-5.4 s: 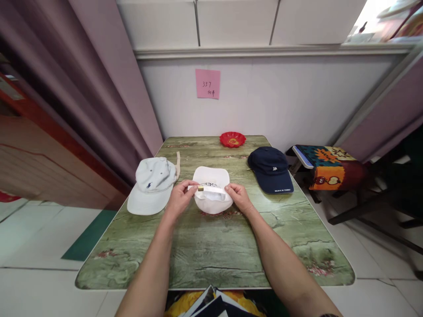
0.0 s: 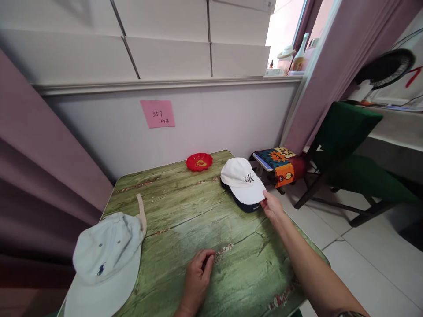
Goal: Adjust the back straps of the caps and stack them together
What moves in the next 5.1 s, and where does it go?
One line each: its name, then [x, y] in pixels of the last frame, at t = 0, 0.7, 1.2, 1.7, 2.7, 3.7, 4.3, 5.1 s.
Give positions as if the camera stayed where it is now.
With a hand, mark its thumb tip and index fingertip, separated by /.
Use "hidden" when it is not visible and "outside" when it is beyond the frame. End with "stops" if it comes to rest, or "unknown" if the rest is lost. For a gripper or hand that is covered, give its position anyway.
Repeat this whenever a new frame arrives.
pale blue-white cap with polo logo: [107, 262] [107, 262] [107, 262] [107, 262] [107, 270] [192, 201] [182, 232] [184, 244]
left hand: [214, 257]/[217, 257] [214, 257]/[217, 257] [214, 260]/[219, 261] [210, 265]/[215, 266] [96, 240]/[93, 242] [169, 233]/[166, 235] [174, 267]/[177, 261] [176, 261]/[175, 249]
right hand: [263, 191]/[264, 190] [264, 193]/[272, 190] [241, 197]/[259, 185] [197, 231]/[197, 218] [200, 227]/[198, 228] [209, 218]/[196, 218] [209, 220]/[207, 209] [184, 274]/[181, 266]

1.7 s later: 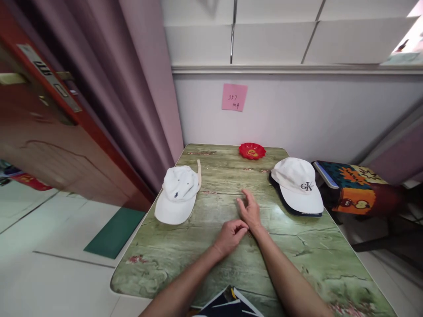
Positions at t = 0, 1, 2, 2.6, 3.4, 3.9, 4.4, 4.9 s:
pale blue-white cap with polo logo: [178, 194] [179, 193] [249, 172] [228, 195] [228, 203] [229, 201] stops
left hand: [246, 229]/[249, 233] [178, 171]/[176, 172] [227, 186]/[224, 187] [216, 215]/[219, 212] [222, 210]/[221, 203] [216, 205]/[217, 202] unknown
right hand: [240, 199]/[242, 191] [243, 198]/[239, 199] [256, 193]/[243, 189] [255, 196]/[253, 187] [225, 222]/[223, 217] [246, 208]/[245, 203] [250, 198]/[247, 200] [250, 200]/[247, 199]

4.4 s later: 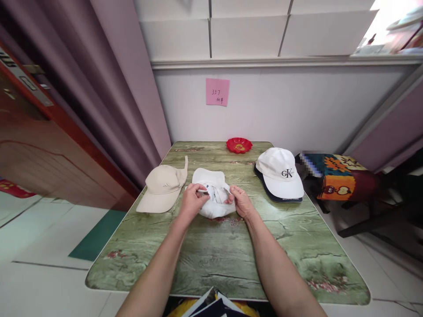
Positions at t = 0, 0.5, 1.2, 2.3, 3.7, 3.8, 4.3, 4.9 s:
right hand: [230, 188]/[229, 190] [230, 189]/[228, 189] [223, 193]/[222, 193] [226, 191]/[225, 192] [221, 194]/[221, 196] stops

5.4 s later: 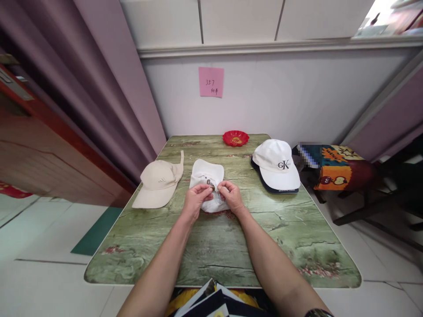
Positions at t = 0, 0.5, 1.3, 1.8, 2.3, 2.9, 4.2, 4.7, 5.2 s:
left hand: [214, 189]/[210, 188] [216, 192]/[213, 186] [215, 192]/[212, 188] [213, 190]/[211, 188] [215, 192]/[212, 189] [212, 196]/[211, 196] [199, 190]/[196, 192] [205, 192]/[201, 196] [205, 191]/[206, 189]
right hand: [218, 188]/[218, 189] [216, 188]/[217, 189] [216, 188]/[217, 191] [216, 189]/[216, 192] [216, 189]/[217, 193] [216, 190]/[217, 193] [217, 194]/[217, 197] [224, 185]/[225, 194] [226, 184]/[223, 193]

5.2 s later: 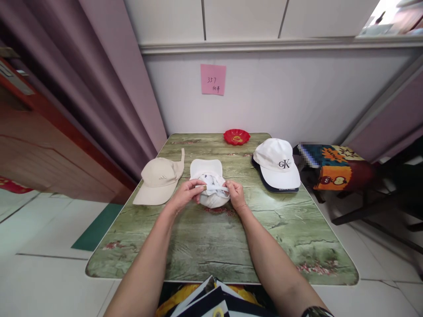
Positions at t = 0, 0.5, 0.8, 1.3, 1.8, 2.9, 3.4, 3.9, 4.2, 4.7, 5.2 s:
left hand: [205, 188]/[206, 187] [205, 187]/[206, 185] [206, 184]/[203, 179] [207, 190]/[205, 188] [206, 190]/[204, 188] [207, 193]/[206, 187] [210, 195]/[210, 190] [211, 196]/[211, 191] [211, 197]/[210, 189] [209, 194]/[208, 194] [208, 193]/[208, 195]
right hand: [226, 181]/[224, 191] [228, 181]/[222, 192] [219, 185]/[219, 193] [226, 181]/[219, 193] [227, 181]/[219, 193] [216, 190]/[216, 192] [213, 193]/[213, 193] [213, 194]/[213, 195] [214, 196]/[214, 196] [215, 189]/[214, 193] [216, 190]/[215, 194]

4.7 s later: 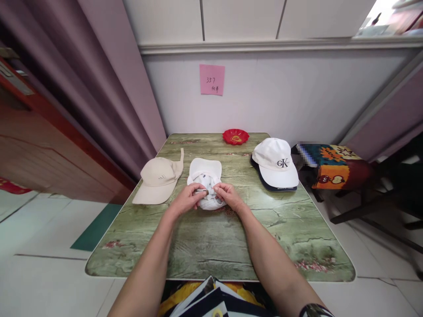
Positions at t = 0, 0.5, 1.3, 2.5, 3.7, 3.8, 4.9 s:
pale blue-white cap with polo logo: [208, 183] [208, 183] [206, 183] [209, 185] [213, 182] [214, 181] [209, 171]
left hand: [208, 193]/[208, 193] [207, 193]/[207, 194] [200, 187]/[199, 190] [200, 186]/[202, 190] [202, 179]/[199, 184] [203, 178]/[201, 184] [196, 156]/[197, 164]
right hand: [214, 188]/[214, 193] [215, 189]/[214, 193] [214, 191]/[214, 196] [220, 185]/[225, 195] [221, 179]/[223, 185] [221, 179]/[223, 185] [226, 152]/[228, 160]

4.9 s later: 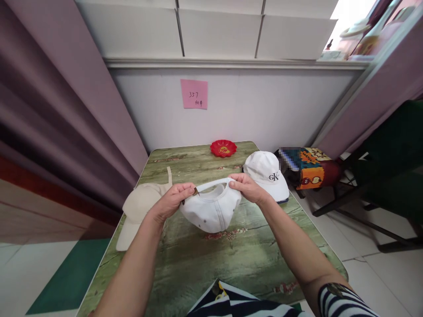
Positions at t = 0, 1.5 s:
pale blue-white cap with polo logo: [211, 206] [203, 226]
right hand: [229, 184]/[229, 189] [229, 184]/[216, 183]

